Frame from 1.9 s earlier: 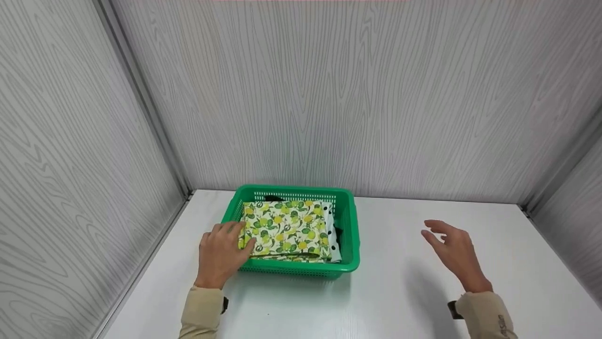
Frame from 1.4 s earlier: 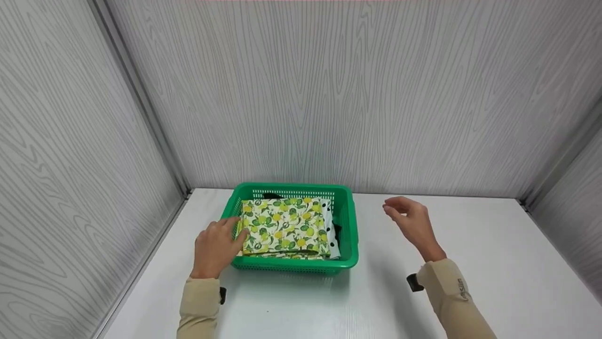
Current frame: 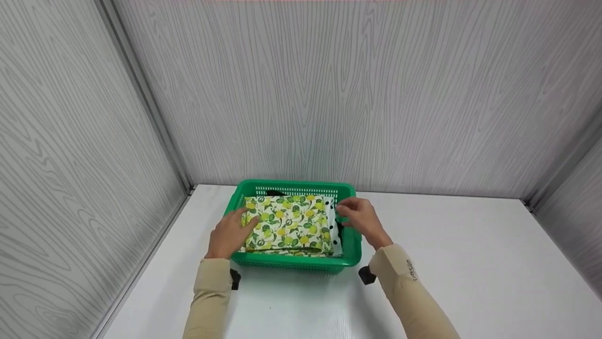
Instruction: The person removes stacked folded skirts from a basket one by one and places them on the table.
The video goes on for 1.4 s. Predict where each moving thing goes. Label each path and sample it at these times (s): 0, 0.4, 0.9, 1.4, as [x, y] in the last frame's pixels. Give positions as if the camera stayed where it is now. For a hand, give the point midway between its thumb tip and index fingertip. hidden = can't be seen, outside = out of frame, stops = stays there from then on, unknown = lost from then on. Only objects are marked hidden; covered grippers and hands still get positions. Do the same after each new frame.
right hand: [332, 202] [323, 205] [321, 209] [318, 214]

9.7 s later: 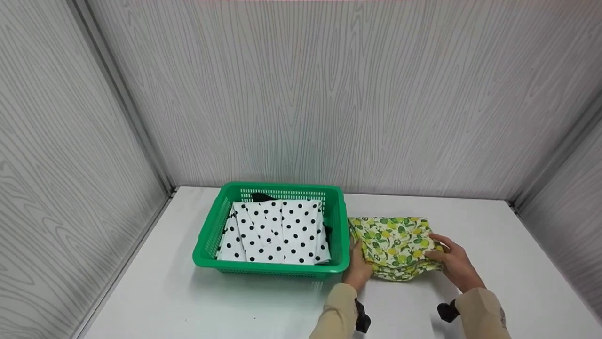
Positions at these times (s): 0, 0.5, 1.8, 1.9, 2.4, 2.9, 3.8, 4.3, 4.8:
left hand: [359, 247] [365, 261] [396, 262] [399, 255] [354, 222] [319, 222] [278, 220] [265, 220] [257, 219]
right hand: [422, 237] [426, 254] [426, 235] [420, 230] [391, 217] [370, 212] [341, 208] [326, 207] [316, 210]

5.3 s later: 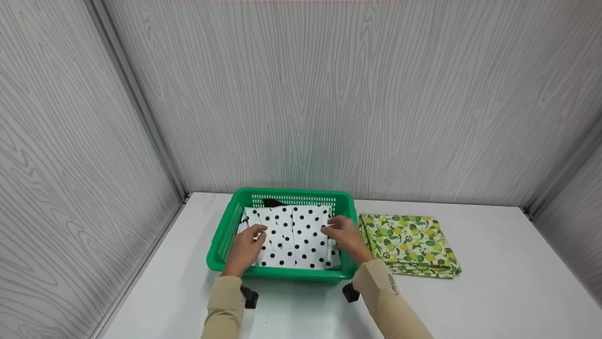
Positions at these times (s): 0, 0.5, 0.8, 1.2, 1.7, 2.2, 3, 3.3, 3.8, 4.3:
folded white skirt with black polka dots: [287, 238] [287, 238] [287, 238] [287, 238] [288, 238] [290, 238] [290, 235] [291, 229] [298, 223] [310, 223]
left hand: [263, 225] [255, 224] [250, 224] [247, 229] [252, 227] [256, 233] [258, 228] [256, 222] [261, 216] [271, 216]
right hand: [321, 220] [317, 227] [317, 231] [318, 232] [317, 232] [312, 228] [313, 228] [317, 221] [327, 214] [339, 215]

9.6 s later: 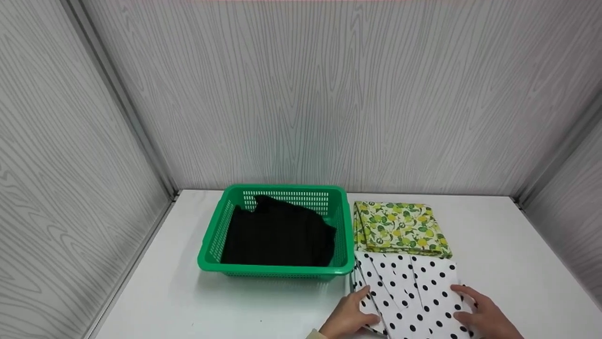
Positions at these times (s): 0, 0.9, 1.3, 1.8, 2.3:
left hand: [373, 297] [339, 263] [312, 242] [288, 229] [271, 220]
right hand: [447, 295] [422, 241] [395, 224] [369, 213] [346, 207]

